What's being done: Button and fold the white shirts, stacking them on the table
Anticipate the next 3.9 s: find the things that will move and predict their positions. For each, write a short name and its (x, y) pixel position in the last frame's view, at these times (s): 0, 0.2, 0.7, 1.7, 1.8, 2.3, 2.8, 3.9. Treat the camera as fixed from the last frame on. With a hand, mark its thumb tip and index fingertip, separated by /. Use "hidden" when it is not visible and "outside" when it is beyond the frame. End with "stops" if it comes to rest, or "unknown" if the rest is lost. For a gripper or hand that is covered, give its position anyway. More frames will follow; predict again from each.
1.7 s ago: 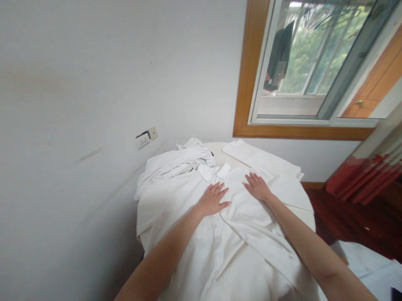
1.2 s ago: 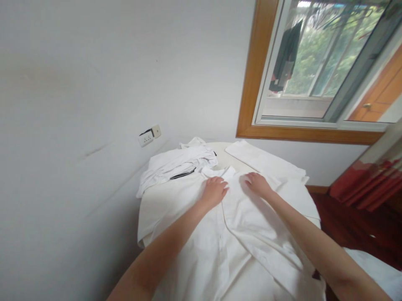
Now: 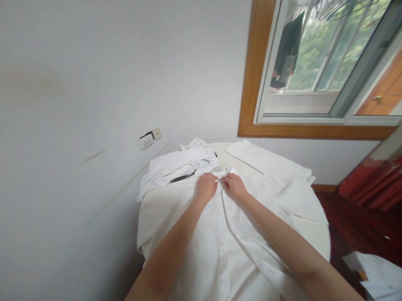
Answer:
white button-up collared shirt: (226, 244) (226, 242) (225, 234) (225, 237) stops

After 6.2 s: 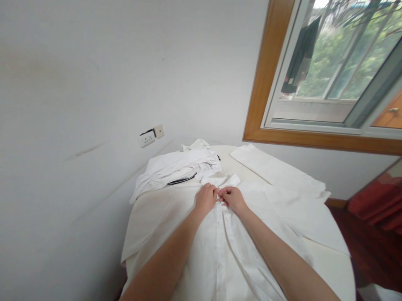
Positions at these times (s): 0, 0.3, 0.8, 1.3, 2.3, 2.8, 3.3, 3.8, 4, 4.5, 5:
white button-up collared shirt: (224, 254) (224, 254) (224, 255) (223, 253) (224, 254) (223, 254) (224, 254) (224, 254) (224, 254) (224, 253) (224, 242)
left hand: (217, 189)/(216, 194) (217, 189)/(217, 192) (217, 188)/(217, 192) (217, 187)/(217, 191) (217, 188)/(218, 191) (216, 188)/(217, 192) (216, 189)/(216, 192) (216, 190)/(215, 193) (213, 187)/(211, 188) (203, 182)/(198, 184) (205, 176)/(202, 175)
right hand: (221, 194)/(219, 195) (221, 194)/(220, 195) (222, 192)/(221, 194) (223, 191)/(221, 191) (221, 192)/(219, 191) (220, 194)/(220, 191) (221, 195)/(221, 192) (222, 196)/(220, 193) (229, 187)/(226, 185) (238, 183)/(239, 183) (240, 172)/(240, 173)

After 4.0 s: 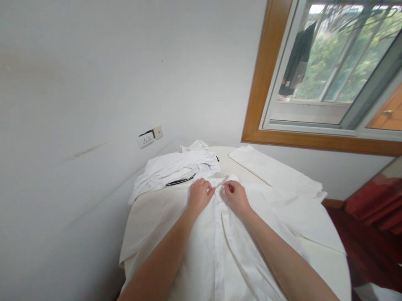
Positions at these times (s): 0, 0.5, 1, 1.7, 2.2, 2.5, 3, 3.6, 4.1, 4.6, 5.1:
white button-up collared shirt: (222, 253) (222, 253) (222, 242) (226, 243) (229, 248) (228, 250) (228, 251) (226, 250) (225, 251) (225, 245) (226, 247)
left hand: (212, 187)/(210, 188) (202, 183)/(197, 185) (204, 176)/(201, 175) (214, 182)/(216, 179) (221, 197)/(222, 188) (222, 197)/(223, 188) (221, 201)/(221, 203) (223, 206)/(220, 205) (223, 204)/(219, 207) (222, 201)/(219, 206) (221, 200)/(220, 204)
right hand: (228, 187)/(225, 185) (236, 183)/(238, 183) (239, 173)/(238, 173) (235, 176)/(233, 172) (230, 201)/(230, 190) (233, 198)/(230, 190) (228, 209)/(231, 205) (235, 210)/(233, 212) (229, 205)/(229, 209) (230, 207)/(227, 209) (229, 208)/(224, 207)

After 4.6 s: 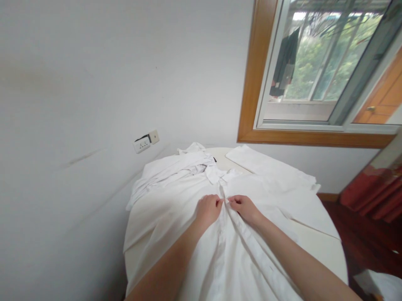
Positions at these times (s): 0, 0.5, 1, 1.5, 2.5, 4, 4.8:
right hand: (230, 205)/(227, 207) (229, 207)/(224, 206) (227, 208)/(224, 207) (226, 204)/(226, 203) (225, 204)/(225, 205) (226, 199)/(225, 203) (223, 200)/(226, 208)

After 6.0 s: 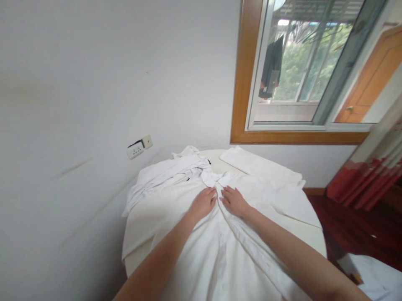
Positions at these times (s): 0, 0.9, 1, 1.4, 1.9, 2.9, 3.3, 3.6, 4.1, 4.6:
left hand: (215, 197)/(217, 191) (216, 196)/(218, 189) (216, 195)/(218, 188) (207, 186)/(206, 179) (211, 190)/(212, 185) (219, 199)/(217, 189) (222, 218)/(223, 206) (221, 211)/(222, 200) (218, 209)/(220, 202) (219, 212)/(221, 212)
right hand: (222, 198)/(221, 191) (224, 198)/(220, 193) (229, 189)/(225, 187) (224, 187)/(226, 179) (230, 186)/(227, 183) (230, 208)/(227, 200) (236, 221)/(230, 210) (234, 215)/(229, 204) (234, 212)/(231, 201) (234, 216)/(235, 218)

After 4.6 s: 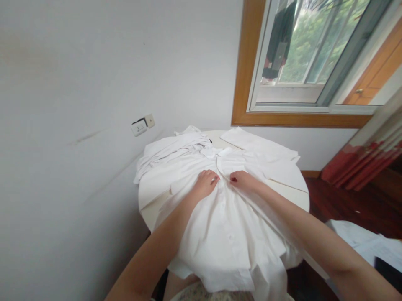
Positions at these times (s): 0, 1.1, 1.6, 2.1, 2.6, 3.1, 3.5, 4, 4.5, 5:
right hand: (231, 182)/(232, 184) (229, 185)/(225, 184) (227, 181)/(224, 180) (226, 181)/(222, 182) (224, 184)/(222, 180) (224, 181)/(222, 184) (224, 182)/(221, 183) (223, 182)/(221, 183) (222, 182)/(222, 183) (221, 180)/(223, 185)

